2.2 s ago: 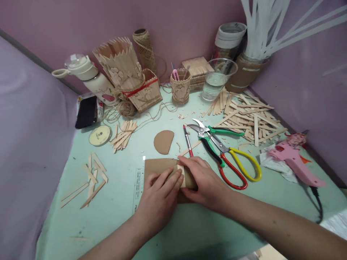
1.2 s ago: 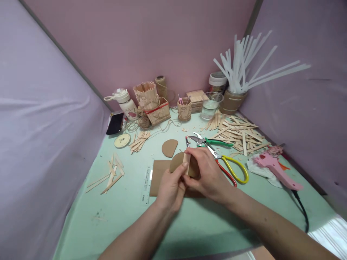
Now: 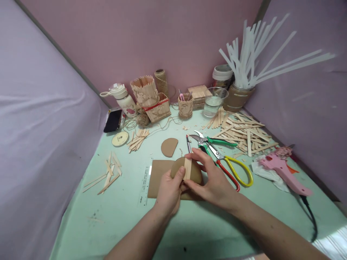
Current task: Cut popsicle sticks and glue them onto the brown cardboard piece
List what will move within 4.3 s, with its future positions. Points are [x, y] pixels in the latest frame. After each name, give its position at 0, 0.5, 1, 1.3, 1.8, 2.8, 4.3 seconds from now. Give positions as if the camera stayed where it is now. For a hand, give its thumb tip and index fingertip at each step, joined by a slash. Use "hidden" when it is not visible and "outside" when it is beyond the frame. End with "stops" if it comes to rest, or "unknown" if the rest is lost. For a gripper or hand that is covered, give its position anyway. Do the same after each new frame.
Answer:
rounded brown cardboard piece: [187, 170] [187, 169] [185, 170] [185, 170] [181, 168] [165, 159] [172, 166]
short popsicle stick piece: [187, 168] [187, 166] [184, 166] [184, 165] [181, 164] [163, 155] [171, 162]
short popsicle stick piece: [190, 168] [190, 167] [188, 167] [188, 166] [185, 164] [167, 155] [175, 162]
left hand: [186, 164]/[188, 165] [190, 167]/[189, 165] [189, 166]/[186, 164] [190, 166]/[186, 164] [186, 167]/[184, 163] [167, 159]/[166, 152] [174, 168]/[174, 158]
right hand: [189, 178]/[191, 150] [189, 177]/[192, 149] [188, 177]/[188, 152] [187, 178]/[189, 153] [183, 189]/[195, 151] [230, 200]/[207, 201] [207, 155]/[214, 136]

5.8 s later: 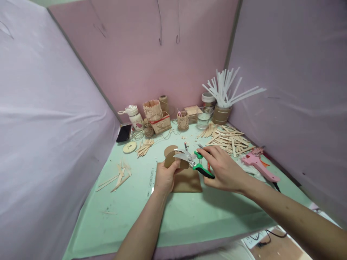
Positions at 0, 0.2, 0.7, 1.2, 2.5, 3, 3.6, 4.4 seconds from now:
rounded brown cardboard piece: [175, 160] [175, 161] [174, 171] [174, 173] [173, 178] [177, 183] stops
short popsicle stick piece: [177, 159] [177, 159] [176, 165] [180, 168] [187, 169] [187, 169] [169, 155] [169, 158]
short popsicle stick piece: [179, 160] [180, 160] [179, 166] [182, 169] [190, 171] [189, 170] [171, 155] [171, 159]
green-handled pruning shears: [196, 162] [196, 163] [197, 153] [200, 150] [200, 150] [200, 150] [197, 147] [183, 163]
left hand: [179, 159]/[179, 155] [180, 160]/[179, 156] [180, 166]/[177, 165] [182, 171]/[180, 170] [176, 169]/[169, 161] [190, 166]/[190, 174] [173, 154]/[174, 157] [174, 156]/[175, 157]
right hand: [205, 173]/[197, 151] [204, 173]/[197, 152] [199, 162]/[202, 149] [185, 163]/[184, 165] [191, 163]/[194, 165] [192, 161]/[191, 157] [197, 158]/[196, 142] [188, 176]/[182, 158]

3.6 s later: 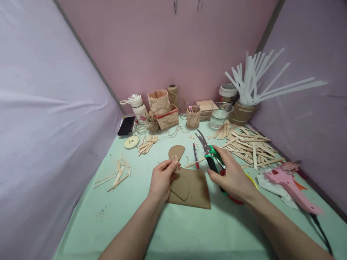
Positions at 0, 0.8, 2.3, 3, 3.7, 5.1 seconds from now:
short popsicle stick piece: [177, 160] [175, 165] [178, 164] [178, 164] [180, 163] [180, 173]
green-handled pruning shears: [210, 154] [190, 173] [195, 176] [195, 176] [202, 169] [212, 156]
left hand: [179, 160]/[180, 163] [180, 164]/[181, 163] [179, 163]/[177, 166] [180, 163]/[178, 165] [180, 163]/[178, 166] [183, 166]/[187, 166]
right hand: [209, 168]/[208, 147] [196, 190]/[189, 167] [197, 190]/[190, 173] [199, 190]/[192, 174] [203, 181]/[198, 172] [181, 177]/[183, 162]

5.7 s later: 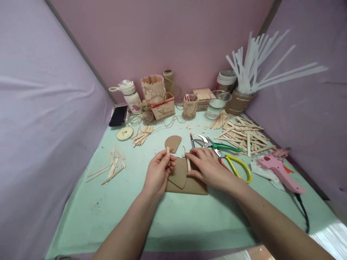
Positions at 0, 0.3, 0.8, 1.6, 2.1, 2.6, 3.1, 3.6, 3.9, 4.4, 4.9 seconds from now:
short popsicle stick piece: [168, 153] [168, 153] [169, 153] [168, 156] [168, 156] [169, 157] [173, 155] [174, 159] [174, 159] [174, 159] [177, 157]
green-handled pruning shears: [210, 145] [210, 147] [212, 147] [185, 163] [185, 164] [187, 166] [194, 161] [196, 165] [196, 165] [197, 166] [201, 156]
left hand: [173, 152]/[173, 149] [172, 151]/[172, 150] [172, 151]/[173, 151] [173, 153]/[175, 154] [174, 154]/[176, 154] [175, 154]/[176, 156] [175, 153]/[177, 155] [176, 158]/[181, 159] [176, 159]/[182, 159] [177, 159]/[182, 165] [179, 155]/[181, 157]
right hand: [188, 172]/[184, 155] [204, 161]/[208, 137] [215, 157]/[220, 139] [194, 179]/[185, 156] [194, 179]/[185, 157] [196, 179]/[186, 160] [200, 175]/[190, 158] [201, 177]/[191, 158] [201, 179]/[192, 161] [206, 180]/[194, 167] [207, 170]/[197, 156]

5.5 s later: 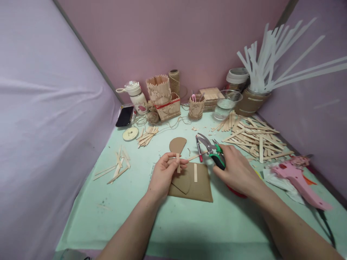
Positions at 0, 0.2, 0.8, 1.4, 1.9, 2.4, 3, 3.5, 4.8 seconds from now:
short popsicle stick piece: [178, 162] [178, 163] [184, 171] [191, 169] [181, 176] [180, 177] [182, 177] [183, 176] [180, 167]
green-handled pruning shears: [214, 152] [218, 151] [222, 153] stops
pink hot glue gun: [295, 178] [295, 178] [295, 178] [295, 178] [295, 178] [295, 178] [295, 178] [292, 174] outside
left hand: [181, 157]/[179, 156] [182, 158]/[179, 154] [189, 164]/[181, 154] [172, 190]/[181, 164] [179, 186]/[180, 159] [176, 185]/[182, 164] [177, 185]/[182, 163] [179, 188]/[187, 171] [181, 174]/[180, 156]
right hand: [216, 163]/[215, 149] [218, 159]/[223, 150] [189, 183]/[184, 155] [191, 174]/[192, 153] [183, 185]/[179, 159] [184, 186]/[178, 161] [184, 188]/[179, 161] [261, 186]/[273, 161] outside

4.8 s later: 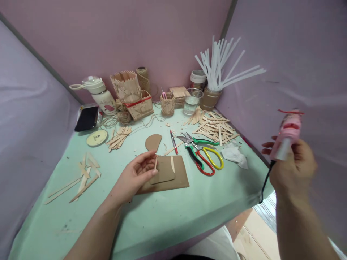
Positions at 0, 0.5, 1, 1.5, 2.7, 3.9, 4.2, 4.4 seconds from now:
short popsicle stick piece: [156, 163] [152, 161] [146, 163] [152, 165] stops
pink hot glue gun: [289, 134] [227, 151] [194, 179] [190, 186] [191, 184] [199, 178] stops
left hand: [157, 169]/[156, 152] [149, 161]/[157, 156] [139, 166]/[153, 154] [141, 174]/[155, 154] [146, 173]/[156, 155] stops
right hand: [279, 140]/[275, 135] [229, 151]/[212, 158] [198, 186]/[176, 192] [193, 198]/[176, 205] [195, 196]/[182, 206] [200, 187]/[190, 201] [202, 185]/[192, 199] [200, 184]/[192, 198]

